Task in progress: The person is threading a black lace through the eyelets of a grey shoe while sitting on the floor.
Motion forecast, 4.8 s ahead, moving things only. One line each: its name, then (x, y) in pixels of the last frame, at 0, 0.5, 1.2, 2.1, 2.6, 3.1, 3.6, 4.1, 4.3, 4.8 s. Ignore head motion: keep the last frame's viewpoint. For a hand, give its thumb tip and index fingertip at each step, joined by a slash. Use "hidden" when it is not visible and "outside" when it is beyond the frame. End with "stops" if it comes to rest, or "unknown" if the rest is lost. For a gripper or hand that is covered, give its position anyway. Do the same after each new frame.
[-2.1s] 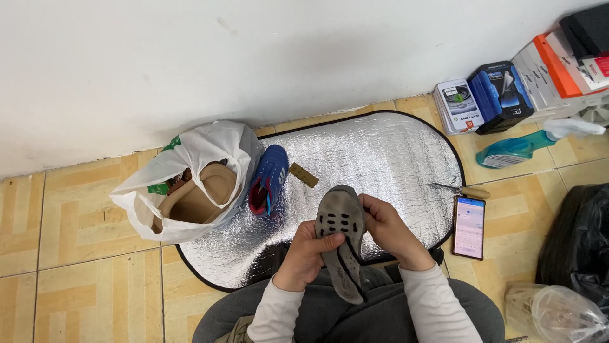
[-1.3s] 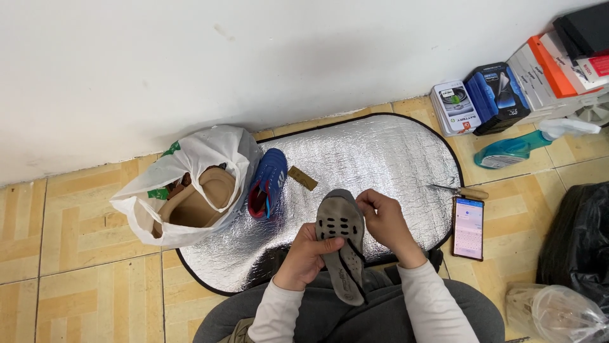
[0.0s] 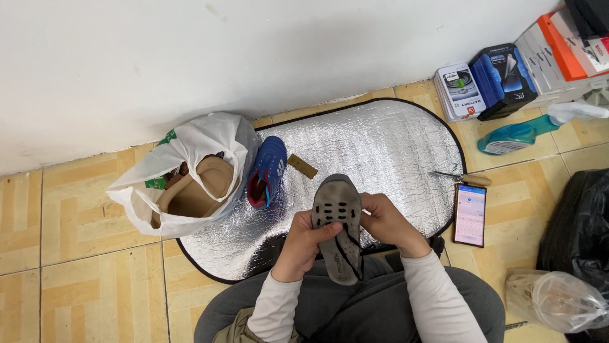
grey perforated shoe insoles: (338, 227) (338, 229) (335, 226) (334, 231) (333, 232) (289, 223) (303, 216) (311, 220) (312, 222) (316, 226)
black shoelace: (346, 248) (341, 255) (337, 242) (342, 229) (359, 219) (341, 196) (334, 200) (341, 208) (340, 220) (340, 225)
left hand: (339, 225)/(340, 219) (340, 229)/(340, 223) (340, 231)/(337, 223) (333, 231)/(336, 223) (324, 225)/(333, 221) (291, 224)/(287, 216) (302, 213)/(301, 207) (317, 225)/(314, 218) (320, 225)/(316, 216) (323, 225)/(319, 216)
right hand: (349, 212)/(343, 219) (353, 202)/(347, 211) (346, 205)/(339, 213) (356, 228)/(340, 219) (360, 202)/(347, 199) (382, 176)/(390, 166) (358, 227)/(361, 229) (348, 207)/(347, 205) (340, 212)/(335, 211) (334, 220)/(329, 219)

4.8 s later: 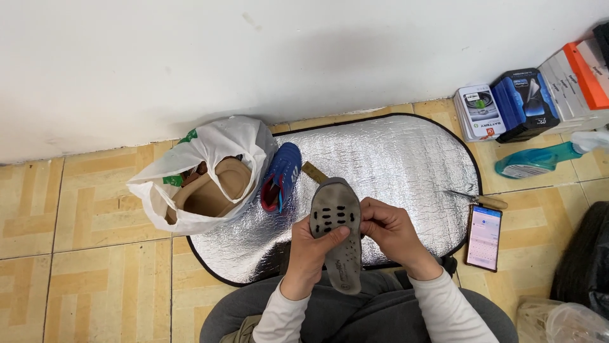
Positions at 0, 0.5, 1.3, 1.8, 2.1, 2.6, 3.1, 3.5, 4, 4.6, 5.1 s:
grey perforated shoe insoles: (338, 232) (334, 227) (335, 226) (333, 221) (329, 217) (328, 217) (333, 217) (333, 218) (329, 216) (332, 219) (307, 211)
black shoelace: (362, 233) (362, 231) (354, 236) (355, 231) (348, 236) (344, 237) (354, 253) (347, 226) (342, 241) (353, 257) (333, 253)
left hand: (346, 232)/(341, 223) (344, 220)/(339, 213) (340, 223)/(338, 213) (336, 224)/(331, 218) (336, 223)/(331, 215) (334, 222)/(330, 213) (338, 226)/(336, 217) (338, 225)/(335, 219) (333, 223)/(329, 214) (338, 227)/(336, 217) (314, 213)/(309, 205)
right hand: (355, 227)/(351, 226) (364, 215)/(359, 191) (354, 222)/(347, 225) (364, 240)/(355, 240) (359, 239)/(351, 240) (350, 257)/(351, 265) (349, 234)/(347, 242) (345, 237)/(341, 243) (350, 262)/(354, 268) (345, 233)/(341, 242) (353, 309)/(366, 311)

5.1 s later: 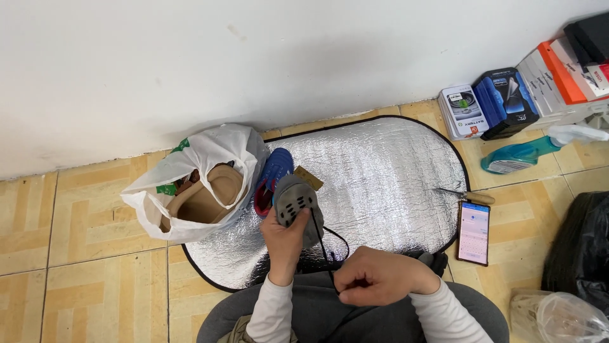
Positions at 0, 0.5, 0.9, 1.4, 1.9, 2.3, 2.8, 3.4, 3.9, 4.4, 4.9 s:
grey perforated shoe insoles: (299, 210) (303, 209) (293, 202) (290, 199) (305, 208) (318, 213) (322, 216) (326, 219) (334, 231) (337, 234) (340, 245)
black shoelace: (324, 248) (384, 181) (340, 184) (333, 173) (334, 188) (336, 207) (344, 204) (347, 219) (353, 237) (354, 241) (359, 235)
left hand: (306, 211)/(300, 204) (297, 201)/(291, 189) (292, 197)/(287, 191) (289, 195)/(286, 189) (296, 197)/(295, 189) (309, 207)/(311, 202) (320, 212)/(321, 211) (329, 224)/(329, 214) (336, 225)/(333, 218) (338, 228)/(338, 220) (340, 233)/(339, 224)
right hand: (344, 300)/(357, 301) (443, 165)/(436, 173) (355, 208)/(345, 206) (326, 206)/(322, 204) (346, 205)/(340, 200) (345, 216)/(340, 212) (349, 212)/(343, 211) (344, 221)/(345, 209) (351, 226)/(344, 227) (356, 226)/(354, 231) (361, 205)/(362, 208)

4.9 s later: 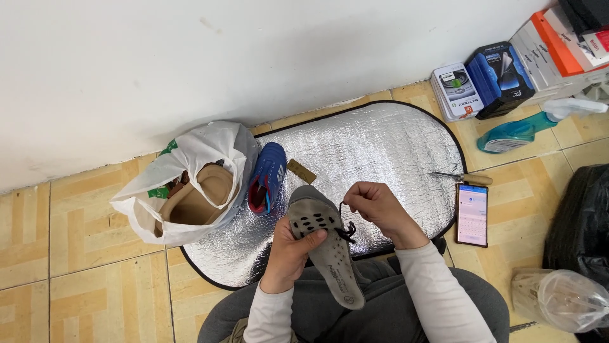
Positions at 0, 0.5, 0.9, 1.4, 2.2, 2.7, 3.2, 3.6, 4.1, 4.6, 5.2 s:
black shoelace: (346, 230) (347, 224) (349, 236) (346, 243) (347, 235) (347, 236) (356, 240) (352, 237) (357, 236) (352, 227) (348, 230)
right hand: (347, 199)/(348, 202) (368, 182)/(368, 186) (381, 180)/(384, 171) (348, 238)/(343, 242) (341, 214)/(340, 220) (342, 216)/(341, 221) (339, 223)/(335, 228) (342, 225)/(328, 218) (348, 234)/(347, 238) (351, 221)/(344, 225) (339, 206)/(337, 215)

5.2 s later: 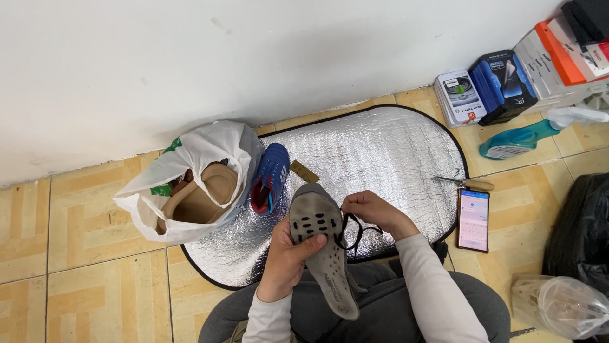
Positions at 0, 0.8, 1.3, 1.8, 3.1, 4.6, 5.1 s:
grey perforated shoe insoles: (322, 248) (320, 241) (317, 241) (304, 233) (300, 214) (318, 222) (318, 224)
black shoelace: (352, 232) (348, 224) (348, 229) (350, 208) (357, 196) (335, 192) (325, 220)
left hand: (324, 240)/(320, 218) (321, 235)/(316, 213) (318, 228)/(314, 213) (307, 220)/(299, 201) (301, 208)/(297, 196) (323, 219)/(319, 209) (319, 216)/(318, 205)
right hand: (344, 208)/(342, 217) (363, 206)/(346, 191) (340, 228)/(346, 242) (354, 196)/(351, 200) (345, 242)/(343, 244) (332, 220)/(332, 204) (328, 221)/(325, 218)

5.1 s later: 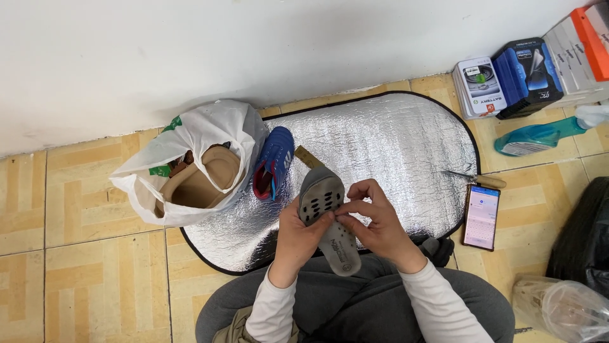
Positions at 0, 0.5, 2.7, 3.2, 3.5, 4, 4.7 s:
grey perforated shoe insoles: (328, 219) (323, 211) (306, 195) (318, 198) (329, 201) stops
black shoelace: (336, 215) (348, 227) (342, 243) (347, 224) (347, 224) (348, 225) (352, 223)
left hand: (330, 211)/(328, 200) (323, 209)/(317, 193) (306, 193)/(300, 184) (327, 203)/(323, 193) (336, 203)/(330, 194) (336, 204)/(332, 196) (336, 204)/(335, 200)
right hand: (339, 217)/(336, 213) (382, 260)/(387, 269) outside/(408, 300) (367, 228)/(363, 220) (374, 218)/(362, 215) (362, 212)/(354, 200) (364, 214)/(358, 191)

